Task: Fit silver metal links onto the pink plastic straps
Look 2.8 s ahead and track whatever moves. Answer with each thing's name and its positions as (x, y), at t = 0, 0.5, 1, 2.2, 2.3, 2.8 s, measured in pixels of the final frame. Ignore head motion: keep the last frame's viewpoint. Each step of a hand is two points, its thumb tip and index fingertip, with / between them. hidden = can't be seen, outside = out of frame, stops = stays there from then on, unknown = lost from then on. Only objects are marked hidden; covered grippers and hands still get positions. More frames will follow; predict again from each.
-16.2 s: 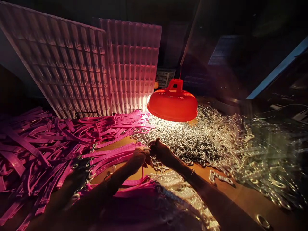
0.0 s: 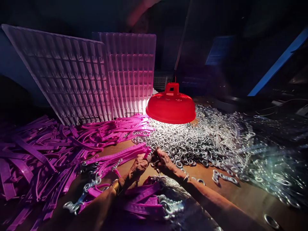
pink plastic strap: (146, 156) (146, 163) (142, 167) (145, 171) (145, 171) (152, 192)
silver metal link: hidden (155, 146) (156, 147) (153, 155) (153, 153) (164, 197)
left hand: (152, 162)/(148, 163) (149, 155)/(149, 158) (149, 155)/(145, 158) (154, 161)/(149, 165) (154, 161)/(150, 167) (164, 203)/(154, 218)
right hand: (154, 161)/(156, 158) (155, 144)/(155, 146) (155, 146)/(155, 149) (153, 152)/(157, 154) (153, 151)/(156, 153) (164, 221)/(158, 204)

